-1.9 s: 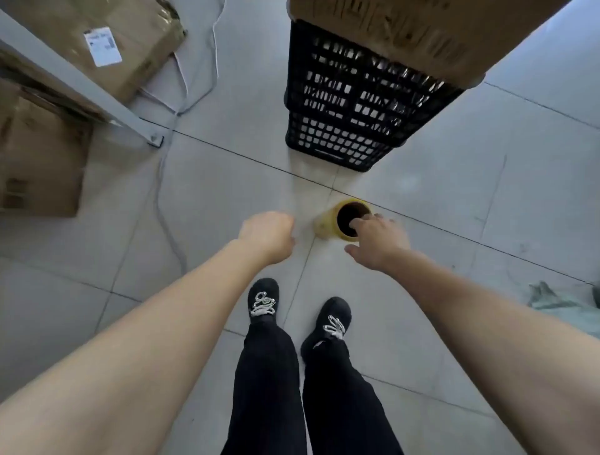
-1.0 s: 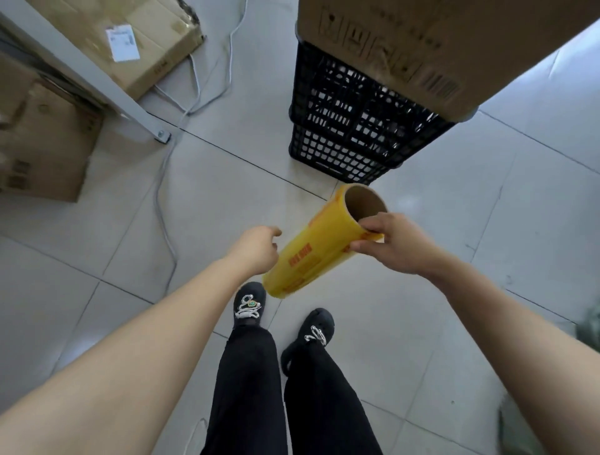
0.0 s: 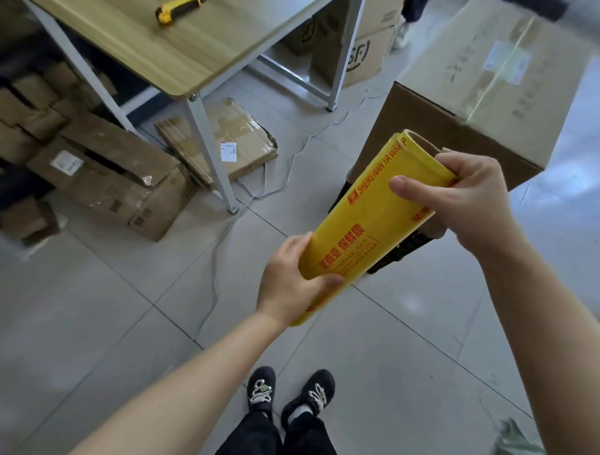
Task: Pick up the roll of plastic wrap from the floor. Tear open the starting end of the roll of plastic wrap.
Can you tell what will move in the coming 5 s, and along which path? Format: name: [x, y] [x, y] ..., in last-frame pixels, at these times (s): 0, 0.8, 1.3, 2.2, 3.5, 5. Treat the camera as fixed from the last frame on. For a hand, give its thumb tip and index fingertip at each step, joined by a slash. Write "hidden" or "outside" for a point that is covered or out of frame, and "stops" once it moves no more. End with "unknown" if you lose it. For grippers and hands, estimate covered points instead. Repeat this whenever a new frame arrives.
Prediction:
yellow roll of plastic wrap: [361, 228] [358, 251] [359, 250] [354, 242] [358, 245] [351, 256]
left hand: [348, 276]/[321, 236] [295, 264]/[294, 271] [282, 270]/[286, 268] [299, 257]/[295, 266] [343, 235]/[330, 244] [350, 212]/[339, 229]
right hand: [391, 180]/[421, 193] [418, 187]/[428, 199] [416, 189]/[432, 206] [411, 177]/[424, 195] [382, 198]/[412, 222] [372, 225]/[398, 239]

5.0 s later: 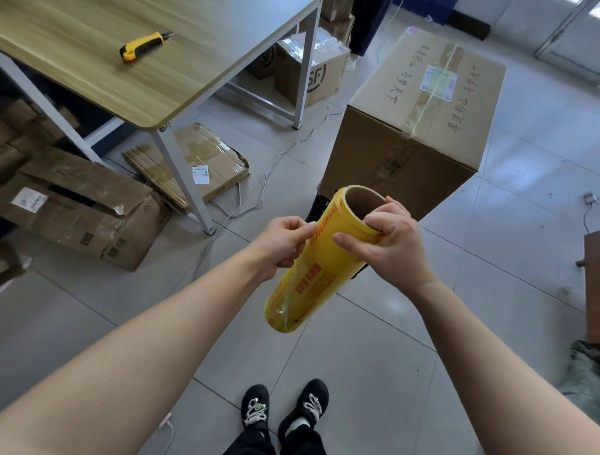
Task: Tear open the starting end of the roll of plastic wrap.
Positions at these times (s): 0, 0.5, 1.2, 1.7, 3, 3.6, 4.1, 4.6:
yellow roll of plastic wrap: [324, 260] [326, 256] [347, 257] [361, 251] [433, 263] [447, 246] [444, 238] [438, 233]
left hand: [319, 222]/[311, 238] [321, 205]/[320, 217] [328, 237]/[327, 233] [337, 238]/[334, 247] [428, 203]/[431, 213] [438, 190]/[443, 194] [432, 187]/[432, 191] [428, 196]/[437, 194]
right hand: [337, 231]/[361, 241] [334, 232]/[359, 241] [350, 213]/[380, 239] [377, 201]/[404, 224] [454, 239]/[450, 231] [465, 227]/[458, 219] [457, 218]/[456, 210] [457, 212]/[453, 206]

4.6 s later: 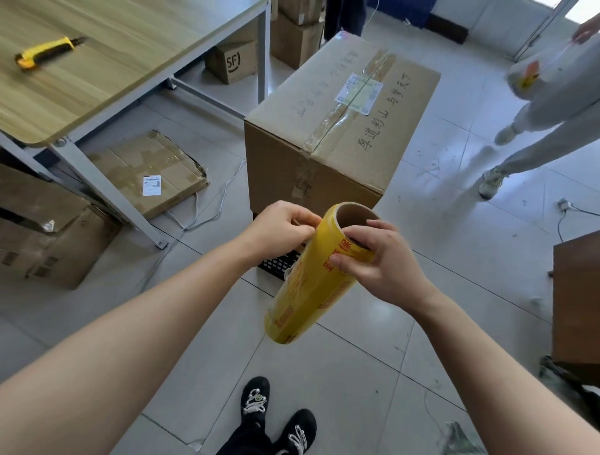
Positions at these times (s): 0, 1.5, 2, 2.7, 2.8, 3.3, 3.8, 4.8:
yellow roll of plastic wrap: [317, 273] [327, 267] [323, 254] [322, 263] [320, 259] [324, 241] [314, 240] [324, 258]
left hand: [314, 228]/[327, 224] [315, 258]/[314, 252] [315, 227]/[312, 233] [292, 246]/[293, 252] [291, 268]/[297, 264] [277, 244]/[295, 240] [261, 235]/[277, 237] [318, 224]/[322, 214]
right hand: [327, 252]/[328, 243] [334, 240]/[341, 240] [349, 256]/[355, 220] [335, 226]/[350, 228] [334, 222]/[348, 224] [355, 231]/[358, 198] [352, 210]/[359, 196] [337, 251]/[333, 223]

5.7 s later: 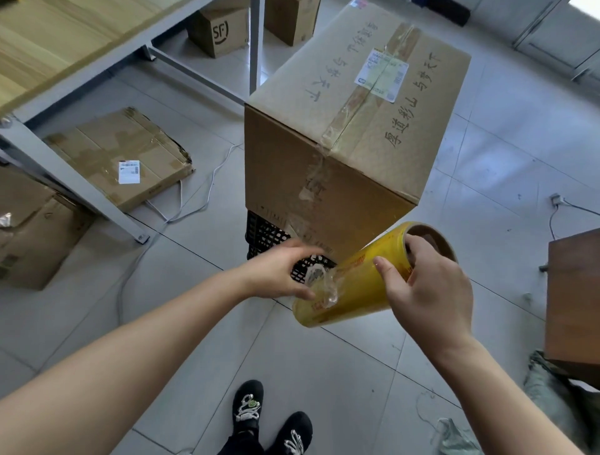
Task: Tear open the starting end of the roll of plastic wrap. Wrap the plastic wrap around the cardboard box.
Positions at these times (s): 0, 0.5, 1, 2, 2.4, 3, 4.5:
yellow roll of plastic wrap: [364, 280] [362, 276] [355, 279] [365, 264] [358, 250] [344, 245] [382, 257]
left hand: [316, 296]/[323, 254] [350, 256]/[351, 259] [390, 305]/[376, 223] [277, 202]/[286, 209] [285, 184]/[293, 185] [300, 197]/[303, 190] [320, 166]/[331, 179]
right hand: [378, 256]/[395, 257] [376, 238]/[400, 230] [369, 233]/[395, 226] [379, 268]/[417, 268] [356, 240]/[391, 246] [342, 230]/[374, 237] [388, 282]/[418, 263]

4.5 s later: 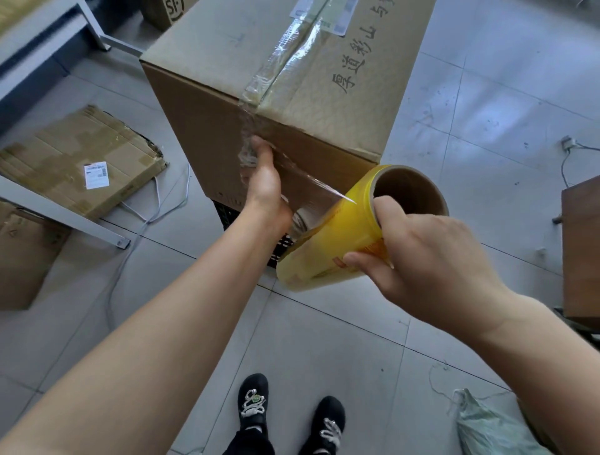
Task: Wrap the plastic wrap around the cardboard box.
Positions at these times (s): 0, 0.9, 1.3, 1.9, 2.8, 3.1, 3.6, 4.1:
yellow roll of plastic wrap: [345, 236] [414, 193] [421, 189] [426, 186] [469, 163] [475, 161] [380, 187] [407, 151]
left hand: [259, 134]/[283, 149] [255, 135]/[291, 138] [258, 193]/[269, 184] [457, 78]/[458, 89] [488, 115]/[492, 104] [487, 113]/[494, 103] [485, 110]/[493, 102] [509, 101]/[526, 66]
right hand: [348, 269]/[379, 241] [405, 166]/[437, 139] [403, 165]/[436, 139] [416, 175]/[437, 162] [502, 153]/[486, 155] [414, 192]/[403, 206] [382, 206]/[363, 231] [397, 187]/[367, 215]

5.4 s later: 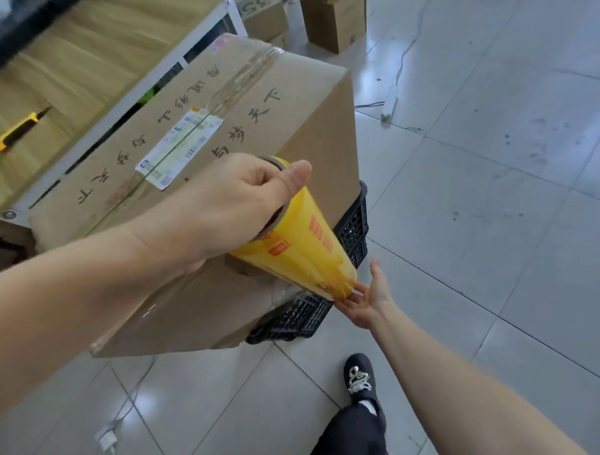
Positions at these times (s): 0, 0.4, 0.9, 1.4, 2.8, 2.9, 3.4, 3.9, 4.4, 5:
yellow roll of plastic wrap: [300, 239] [317, 202] [336, 193] [359, 165] hidden hidden [397, 75] [372, 56] [332, 60] [286, 55]
left hand: [323, 161]/[277, 216] [348, 96]/[292, 173] [386, 66]/[331, 149] [456, 10]/[367, 112] unknown
right hand: [373, 254]/[341, 280] [385, 228]/[347, 247] [393, 214]/[356, 241] [409, 190]/[371, 214] unknown

